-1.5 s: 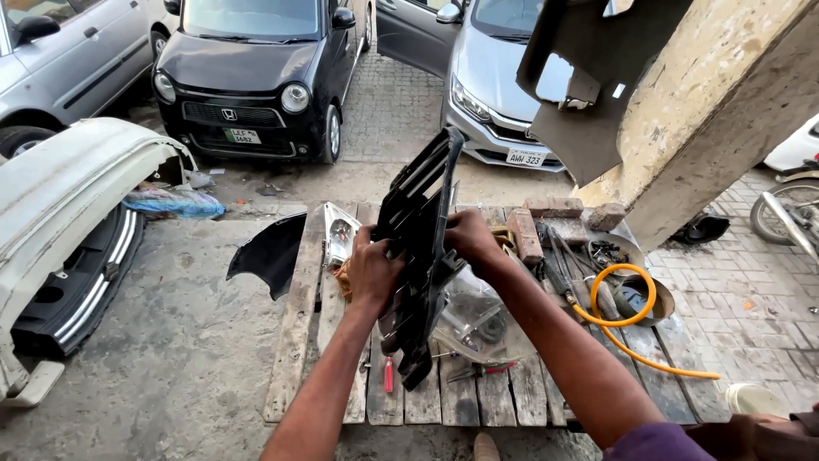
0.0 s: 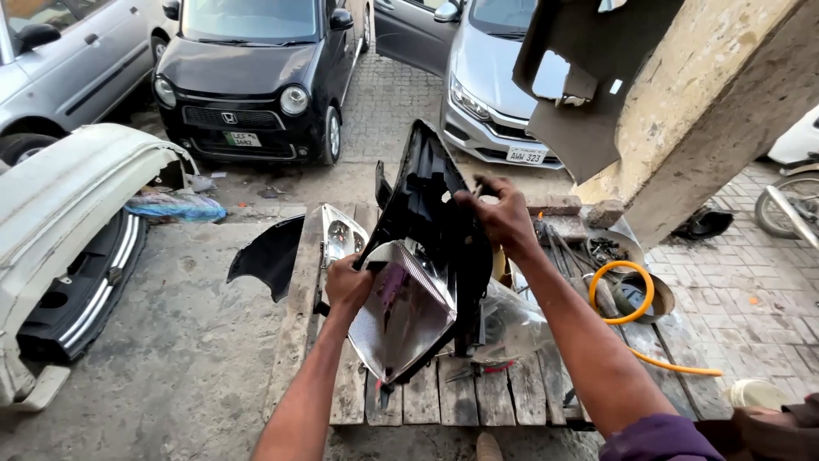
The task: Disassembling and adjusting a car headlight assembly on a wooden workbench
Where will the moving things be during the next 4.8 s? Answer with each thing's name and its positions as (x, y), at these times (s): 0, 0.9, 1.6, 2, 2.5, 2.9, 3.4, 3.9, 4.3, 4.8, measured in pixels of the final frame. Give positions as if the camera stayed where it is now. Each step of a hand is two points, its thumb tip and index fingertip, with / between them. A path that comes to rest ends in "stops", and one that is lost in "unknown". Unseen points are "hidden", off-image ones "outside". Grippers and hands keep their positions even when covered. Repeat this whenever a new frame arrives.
black headlight housing with chrome reflector: (420, 262) (385, 264) (414, 276) (373, 257) (353, 263) (358, 267) (341, 271) (349, 267) (359, 261) (367, 240)
left hand: (383, 260)/(376, 265) (344, 265)/(336, 277) (417, 287)/(402, 248) (383, 225)/(357, 220) (352, 221)/(317, 183) (370, 226)/(324, 192) (342, 229)/(310, 214) (355, 244)/(325, 219) (380, 228)/(339, 192) (395, 178)/(356, 142)
right hand: (454, 197)/(473, 178) (425, 283)/(444, 274) (442, 267)/(429, 237) (429, 219)/(422, 221) (409, 266)/(398, 255) (413, 286)/(410, 272) (398, 294)/(396, 280) (431, 214)/(424, 196) (399, 168)/(390, 147) (362, 110)/(382, 130)

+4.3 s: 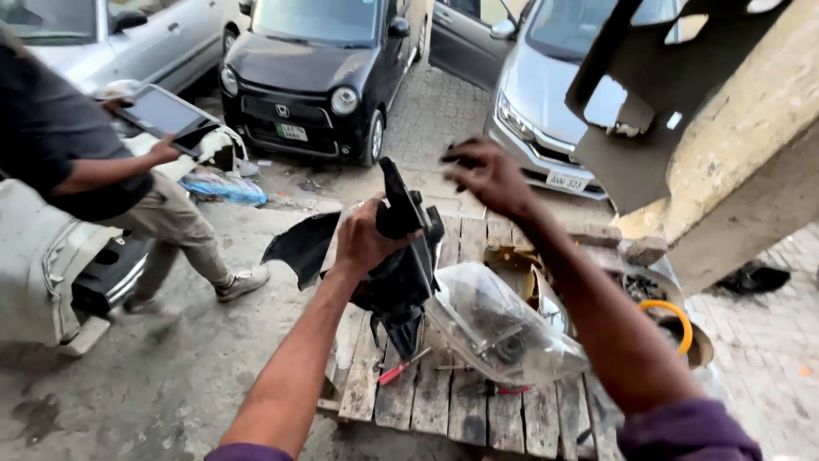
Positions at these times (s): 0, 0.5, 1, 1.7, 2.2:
black headlight housing with chrome reflector: (394, 262) (406, 243) (405, 228) (416, 248) (429, 237)
left hand: (419, 234)/(385, 194) (441, 187)/(409, 149) unknown
right hand: (447, 178)/(440, 157) (419, 120)/(434, 141) (455, 104)/(461, 124) (511, 157)/(521, 169) (502, 220)/(493, 237)

